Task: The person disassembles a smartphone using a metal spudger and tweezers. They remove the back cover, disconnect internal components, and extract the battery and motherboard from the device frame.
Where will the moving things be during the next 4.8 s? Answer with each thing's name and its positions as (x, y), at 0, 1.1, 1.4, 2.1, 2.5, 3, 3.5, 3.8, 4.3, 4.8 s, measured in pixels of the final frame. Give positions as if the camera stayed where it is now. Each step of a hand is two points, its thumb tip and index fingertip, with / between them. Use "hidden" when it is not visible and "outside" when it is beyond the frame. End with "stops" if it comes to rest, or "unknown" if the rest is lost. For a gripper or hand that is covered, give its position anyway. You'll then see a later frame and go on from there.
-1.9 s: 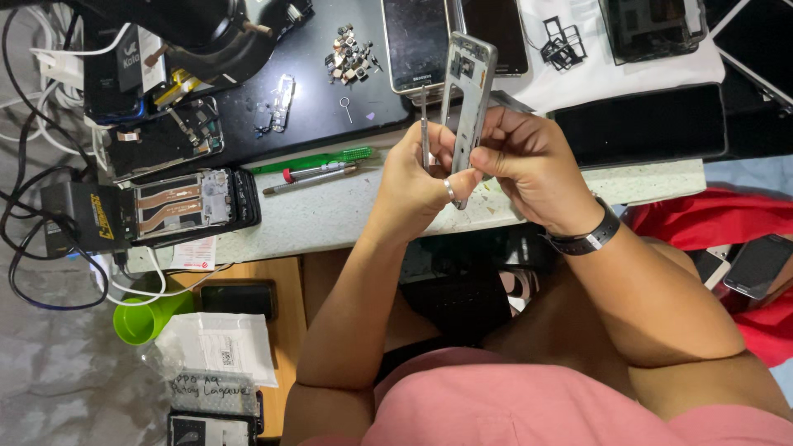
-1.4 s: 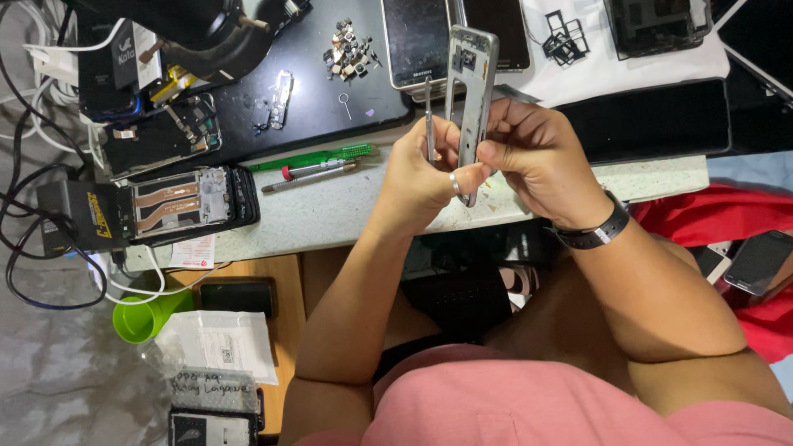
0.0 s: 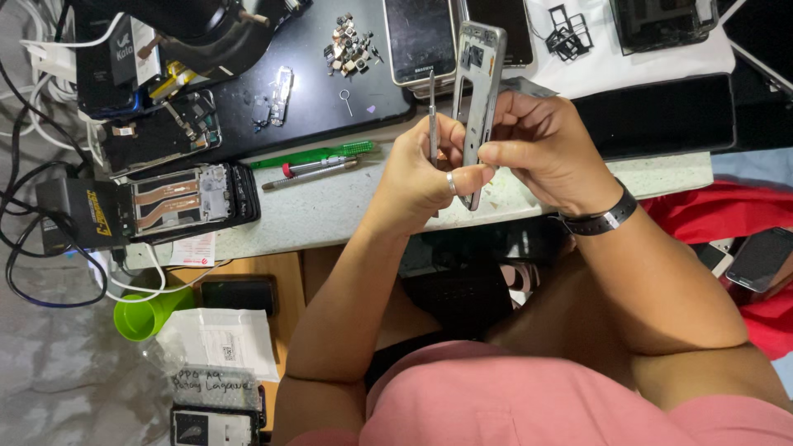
silver smartphone frame: (477, 109) (458, 105) (464, 118) (479, 100) (470, 98) (472, 97) (510, 88) (503, 75) (529, 37) (525, 35)
thin metal spudger: (432, 124) (465, 166) (475, 179) (402, 132) (394, 117) (389, 124) (322, 203) (320, 193) (318, 188) (313, 194)
left hand: (488, 171)/(462, 147) (436, 171)/(429, 129) (437, 161)/(439, 151) (457, 129)/(453, 104) (450, 109)/(451, 102) (449, 118)/(450, 108) (323, 184)/(358, 192) (320, 162)/(351, 186) (323, 160)/(351, 185) (313, 169)/(349, 181)
right hand: (484, 151)/(479, 130) (492, 169)/(500, 134) (475, 183)/(454, 134) (466, 156)/(486, 108) (463, 149)/(478, 102) (455, 147)/(475, 104) (485, 106)/(524, 59) (483, 82)/(515, 71) (504, 62)/(546, 14) (504, 67)/(546, 17)

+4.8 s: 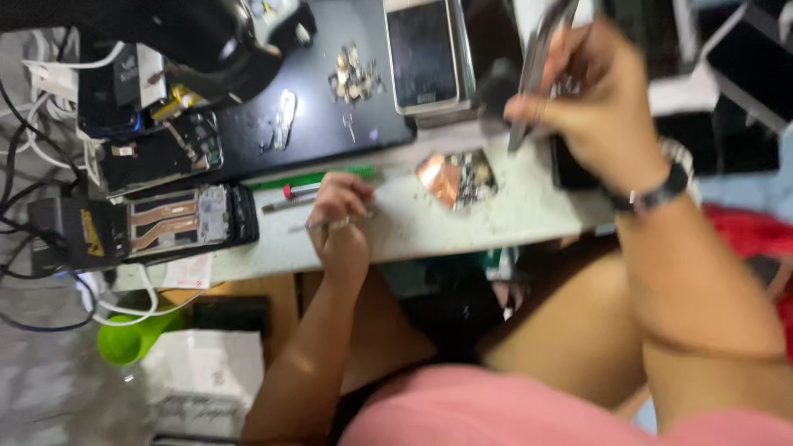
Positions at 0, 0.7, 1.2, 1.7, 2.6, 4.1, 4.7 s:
silver smartphone frame: (535, 68) (508, 94) (512, 96) (513, 97) (513, 96) (510, 99) (520, 99)
thin metal spudger: (322, 224) (428, 169) (445, 174) (455, 181) (465, 198) (431, 173) (451, 215)
left hand: (323, 201)/(357, 209) (459, 159)/(449, 148) (478, 147)/(467, 146) (490, 149)/(477, 148) (493, 146)/(487, 151) (481, 145)/(473, 143) (497, 160)/(489, 166)
right hand: (515, 99)/(557, 52) (481, 130)/(516, 93) (487, 128)/(519, 90) (490, 126)/(523, 89) (486, 121)/(524, 89) (489, 131)/(526, 88) (527, 129)/(593, 19)

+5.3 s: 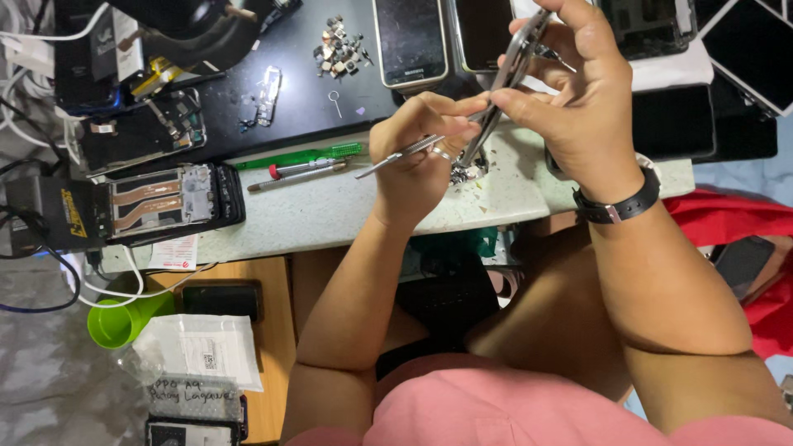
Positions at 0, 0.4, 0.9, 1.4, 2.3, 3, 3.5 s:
silver smartphone frame: (504, 84) (510, 84) (513, 80) (508, 77) (519, 70) (520, 68) (532, 67)
thin metal spudger: (415, 147) (438, 160) (433, 158) (421, 136) (443, 159) (446, 170) (438, 139)
left hand: (472, 126)/(463, 124) (491, 127)/(477, 130) (487, 129)/(476, 134) (482, 118)/(471, 118) (491, 125)/(479, 126) (480, 134)/(474, 135) (505, 143)/(496, 140)
right hand: (497, 101)/(542, 2) (505, 90)/outside (508, 88)/(556, 0) (496, 96)/outside (504, 86)/outside (501, 82)/(571, 0) (499, 89)/(540, 14)

